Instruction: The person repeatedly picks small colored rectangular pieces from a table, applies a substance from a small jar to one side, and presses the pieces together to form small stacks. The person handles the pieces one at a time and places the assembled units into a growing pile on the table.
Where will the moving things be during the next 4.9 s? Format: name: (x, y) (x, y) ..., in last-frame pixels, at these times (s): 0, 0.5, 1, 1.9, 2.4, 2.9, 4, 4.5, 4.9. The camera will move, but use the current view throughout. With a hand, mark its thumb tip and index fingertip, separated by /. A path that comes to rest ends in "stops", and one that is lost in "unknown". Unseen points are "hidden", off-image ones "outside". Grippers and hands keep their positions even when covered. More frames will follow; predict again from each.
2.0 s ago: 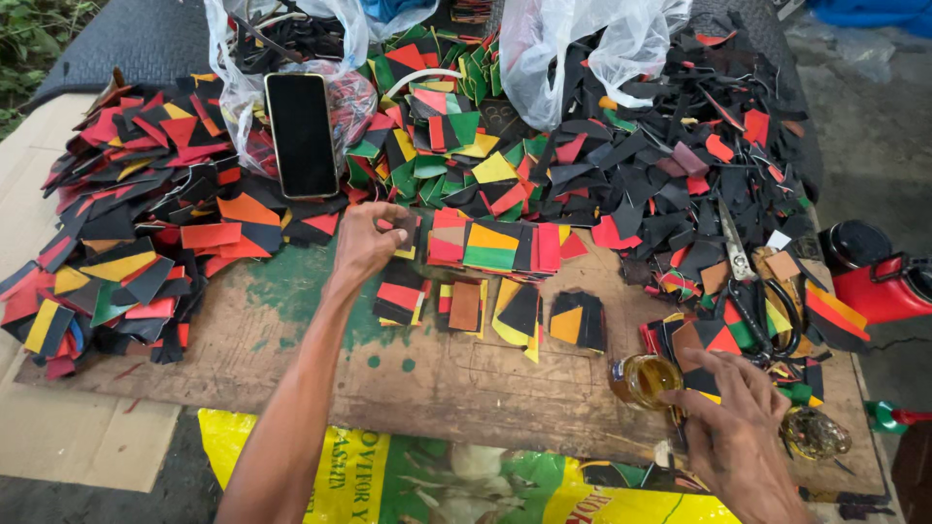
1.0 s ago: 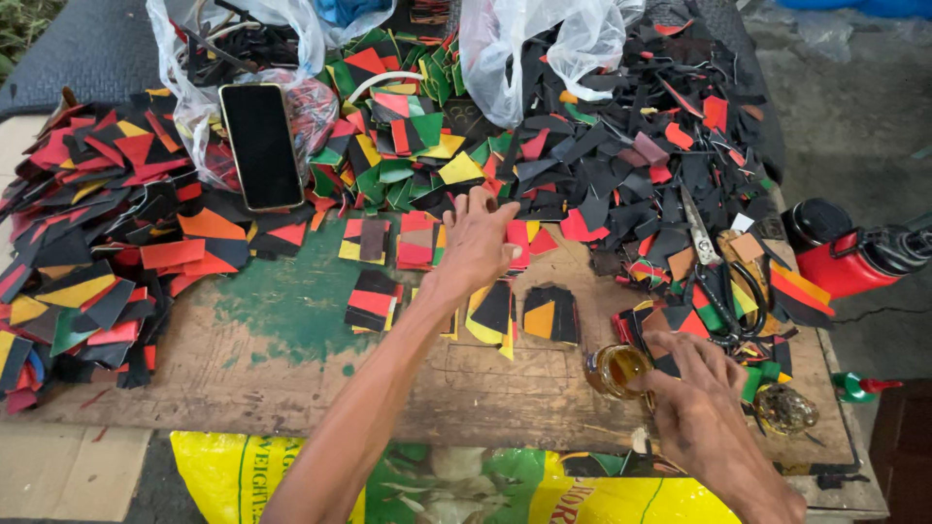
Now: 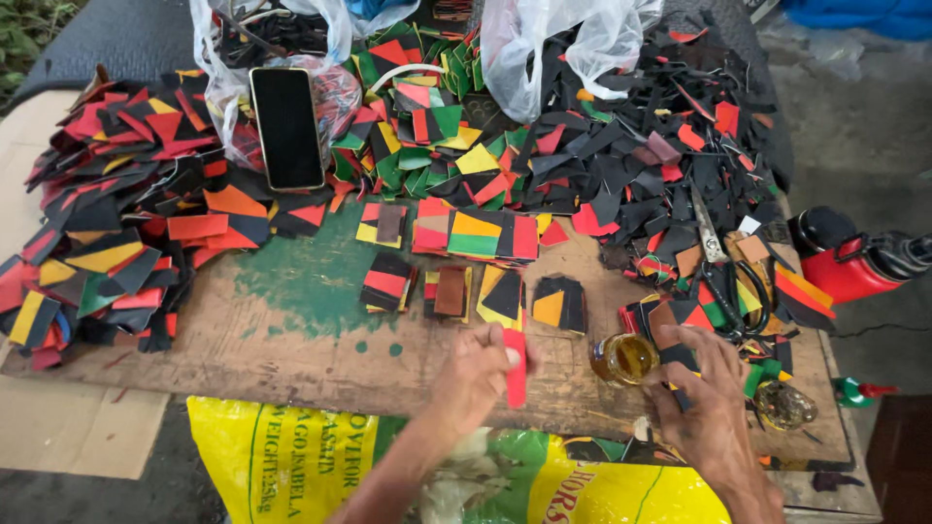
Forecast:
narrow red piece: (514, 367) (543, 400) (541, 403) (541, 401) (538, 387) (530, 377) (422, 279) (388, 216) (384, 219)
left hand: (508, 359)/(501, 354) (546, 423)/(548, 383) (545, 423)/(547, 380) (545, 426)/(548, 378) (543, 412)/(541, 363) (535, 401)/(530, 353) (417, 298)/(421, 294) (388, 226)/(388, 206) (389, 228)/(386, 223)
right hand: (651, 388)/(650, 372) (566, 420)/(575, 376) (563, 414)/(560, 372) (563, 421)/(562, 372) (554, 437)/(558, 392) (555, 444)/(556, 400) (552, 429)/(554, 397) (564, 434)/(570, 399) (663, 400)/(652, 361)

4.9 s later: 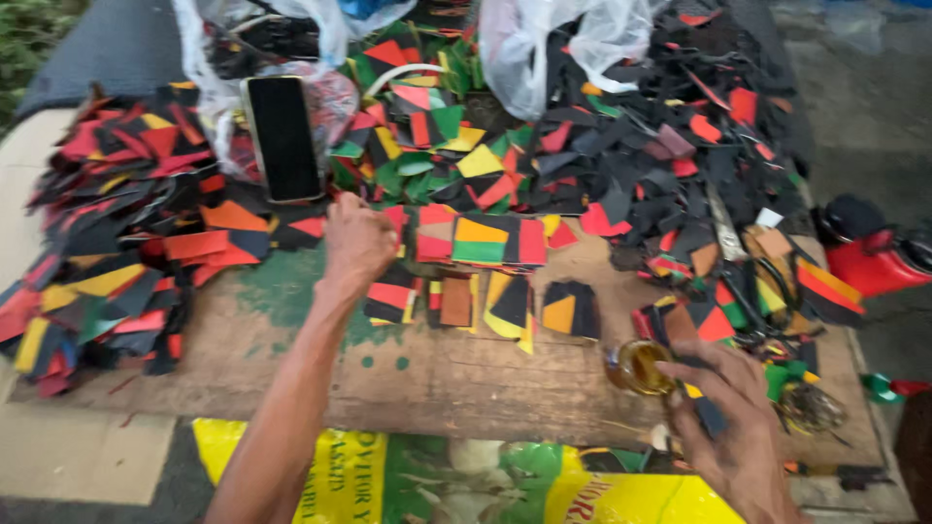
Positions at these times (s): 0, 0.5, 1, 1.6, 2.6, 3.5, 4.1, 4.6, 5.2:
red and tan patchwork piece: (435, 233) (435, 233) (429, 227) (490, 380) (553, 422) (536, 404) (521, 398) (353, 298) (338, 286)
left hand: (390, 233)/(387, 228) (446, 247)/(423, 198) (430, 227)/(411, 184) (488, 400)/(493, 376) (560, 445)/(560, 399) (543, 425)/(538, 379) (532, 417)/(522, 370) (365, 307)/(350, 299) (338, 291)/(340, 271)
right hand: (681, 407)/(668, 367) (680, 395)/(641, 370) (690, 406)/(658, 387) (666, 399)/(651, 378) (581, 440)/(581, 394) (572, 462)/(568, 421) (565, 480)/(560, 430) (645, 412)/(639, 386) (684, 391)/(654, 375)

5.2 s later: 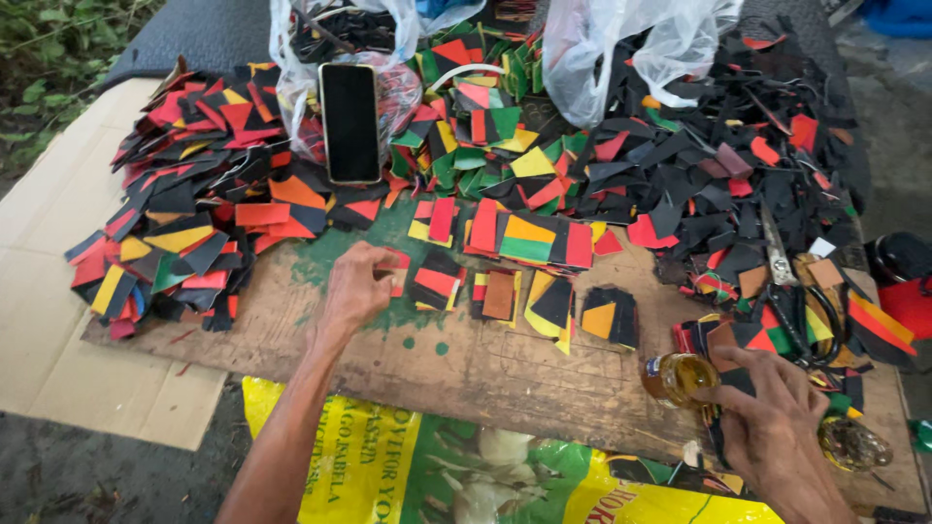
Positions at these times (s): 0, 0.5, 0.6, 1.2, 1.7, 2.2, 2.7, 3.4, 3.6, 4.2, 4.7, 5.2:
green, yellow, orange and black patchwork piece: (532, 239) (532, 239) (532, 239) (546, 238) (539, 329) (560, 425) (590, 431) (590, 424) (582, 414) (575, 404) (576, 400) (564, 393)
left hand: (392, 277)/(396, 259) (485, 234)/(482, 199) (500, 233)/(500, 192) (518, 249)/(534, 210) (510, 312)/(509, 294) (536, 408)/(556, 399) (593, 440)/(591, 398) (600, 434)/(592, 387) (593, 427)/(584, 380) (591, 425)/(573, 366) (591, 419)/(573, 363) (582, 406)/(560, 354)
right hand: (731, 418)/(701, 398) (730, 422)/(703, 397) (726, 420)/(703, 396) (711, 422)/(699, 390) (712, 421)/(705, 396) (671, 436)/(689, 411) (623, 448)/(637, 409) (624, 455)/(631, 412) (618, 464)/(622, 425) (632, 471)/(633, 434) (606, 475)/(614, 425) (627, 477)/(628, 453)

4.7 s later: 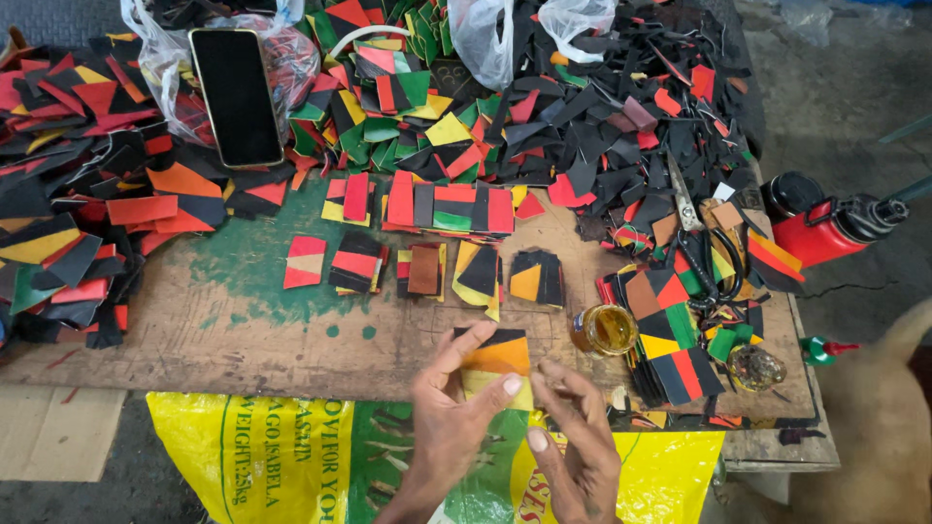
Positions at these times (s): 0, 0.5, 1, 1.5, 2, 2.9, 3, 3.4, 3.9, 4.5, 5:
green, yellow, orange and black patchwork piece: (495, 365) (483, 360) (490, 357) (487, 367) (512, 386) (508, 377) (506, 376) (496, 370) (487, 362) (482, 356) (448, 355)
left hand: (515, 382)/(495, 329) (505, 371)/(481, 323) (490, 372)/(470, 334) (479, 377)/(460, 328) (522, 399)/(520, 356) (521, 399)/(516, 349) (522, 399)/(515, 346) (516, 392)/(506, 339) (510, 383)/(493, 327) (505, 378)/(486, 326) (473, 366)/(447, 328)
right hand: (534, 433)/(537, 384) (551, 432)/(550, 409) (641, 373)/(613, 348) (654, 364)/(623, 347) (555, 395)/(559, 354) (552, 416)/(549, 381) (554, 420)/(549, 380) (571, 425)/(556, 404) (539, 430)/(535, 384) (546, 420)/(544, 388) (500, 429)/(512, 379)

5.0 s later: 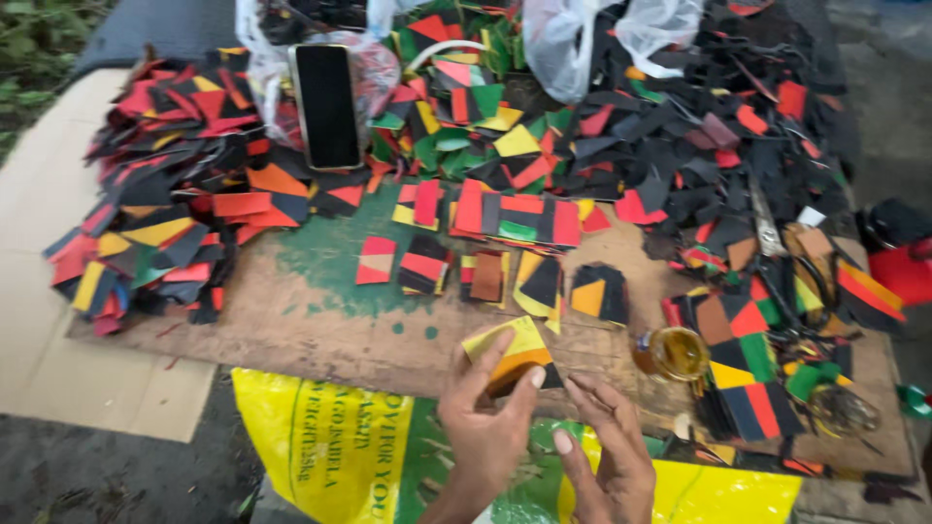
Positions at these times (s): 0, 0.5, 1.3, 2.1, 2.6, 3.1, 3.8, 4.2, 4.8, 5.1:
green, yellow, orange and black patchwork piece: (511, 358) (361, 258) stops
red and black patchwork piece: (559, 223) (559, 223) (559, 223) (559, 223) (564, 227) (573, 240) (548, 376) (579, 390) (574, 387) (556, 371)
left hand: (535, 372)/(512, 332) (366, 264)/(362, 236) (371, 263)/(366, 240) (553, 238)/(543, 205) (552, 249)/(559, 202) (558, 245)/(552, 218) (543, 396)/(544, 375) (588, 417)/(588, 365) (583, 413)/(585, 365) (568, 396)/(566, 349)
right hand: (557, 438)/(572, 390) (601, 433)/(605, 397) (720, 383)/(709, 346) (739, 399)/(702, 370) (725, 391)/(689, 364) (712, 399)/(685, 359) (695, 382)/(703, 358) (611, 411)/(620, 368) (604, 422)/(611, 375) (594, 431)/(596, 388)

